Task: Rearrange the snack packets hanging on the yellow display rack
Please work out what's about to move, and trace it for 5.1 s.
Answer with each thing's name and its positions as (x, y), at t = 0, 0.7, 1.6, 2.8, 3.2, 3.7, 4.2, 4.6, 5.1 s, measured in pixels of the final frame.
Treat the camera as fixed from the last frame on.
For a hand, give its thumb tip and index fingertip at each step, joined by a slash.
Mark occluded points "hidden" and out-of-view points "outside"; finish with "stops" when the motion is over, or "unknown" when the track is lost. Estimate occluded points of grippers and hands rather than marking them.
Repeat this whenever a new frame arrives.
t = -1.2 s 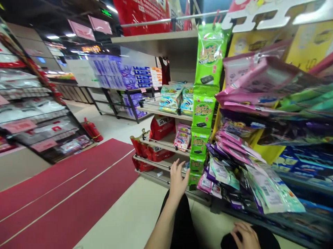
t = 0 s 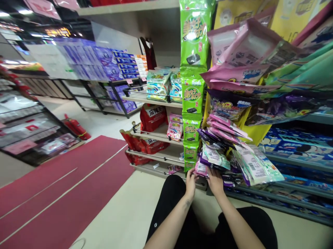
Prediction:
small pink packet with white label: (202, 169) (205, 177) (203, 171) stops
left hand: (194, 174)/(195, 169) (196, 179)/(205, 169) (196, 178)/(199, 163) (193, 177)/(197, 164) (191, 179)/(197, 166) (189, 165)/(195, 160) (192, 135)/(197, 131) (197, 130)/(204, 126) (189, 127)/(193, 125)
right hand: (211, 177)/(207, 167) (218, 185)/(212, 175) (206, 185)/(209, 184) (208, 188)/(209, 181) (210, 192)/(212, 183) (229, 203)/(230, 188) unknown

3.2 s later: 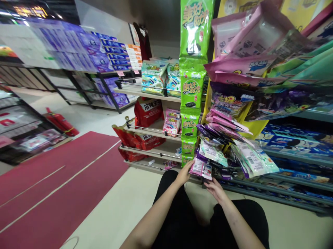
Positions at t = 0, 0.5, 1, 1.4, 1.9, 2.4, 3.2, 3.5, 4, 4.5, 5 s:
mint green packets with white labels: (256, 159) (256, 159) (256, 159) (256, 159) (256, 159) (256, 159) (256, 159) (256, 159) (260, 139) (258, 127) (253, 128)
left hand: (189, 174)/(195, 161) (187, 160)/(193, 155) (192, 130)/(197, 126) (197, 124)/(204, 120) (189, 122)/(194, 119) (188, 123)/(193, 121) (202, 130)/(209, 128) (263, 179)/(276, 169) (254, 188)/(258, 184) (247, 164)/(248, 161) (241, 159)/(249, 157)
right hand: (208, 186)/(209, 177) (226, 195)/(226, 181) unknown

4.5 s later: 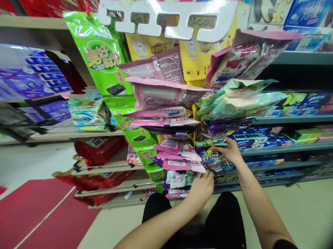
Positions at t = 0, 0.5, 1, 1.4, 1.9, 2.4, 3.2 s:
mint green packets with white labels: (212, 143) (210, 144) (215, 154) (215, 147) (215, 149) (217, 154) (218, 158)
dark purple snack packet: (215, 158) (213, 160) (218, 167) (216, 164) (219, 164) (223, 169) (226, 168)
left hand: (212, 182)/(212, 177) (205, 179)/(212, 174) (216, 190)/(214, 176) (216, 196)/(215, 183) (215, 197)/(212, 184) (204, 195)/(207, 183) (211, 205)/(217, 188)
right hand: (211, 147)/(214, 142) (213, 151)/(223, 141) (221, 159)/(225, 150) (218, 157)/(241, 148) (216, 162)/(230, 149) (218, 173)/(247, 158) (221, 169)/(237, 161)

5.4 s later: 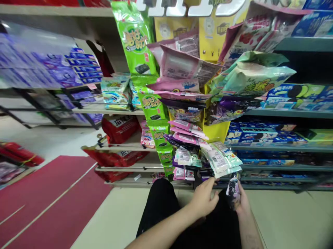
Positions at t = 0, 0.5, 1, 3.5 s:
dark purple snack packet: (233, 192) (219, 205) (159, 188) hidden
left hand: (216, 194)/(220, 181) (214, 203)/(210, 199) (143, 198)/(157, 183) (170, 57)/(171, 49)

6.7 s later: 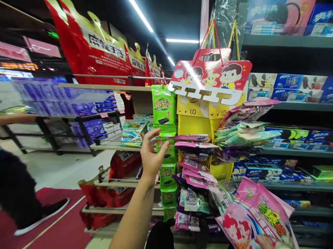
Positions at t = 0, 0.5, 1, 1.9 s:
bunch of large pink snack packets: hidden hidden (238, 197) (266, 246)
large pink snack packet: (191, 138) (178, 123) (229, 229) outside
left hand: (168, 142)/(162, 131) (170, 132)/(170, 129) (210, 204)/(215, 204) (229, 234)/(234, 234)

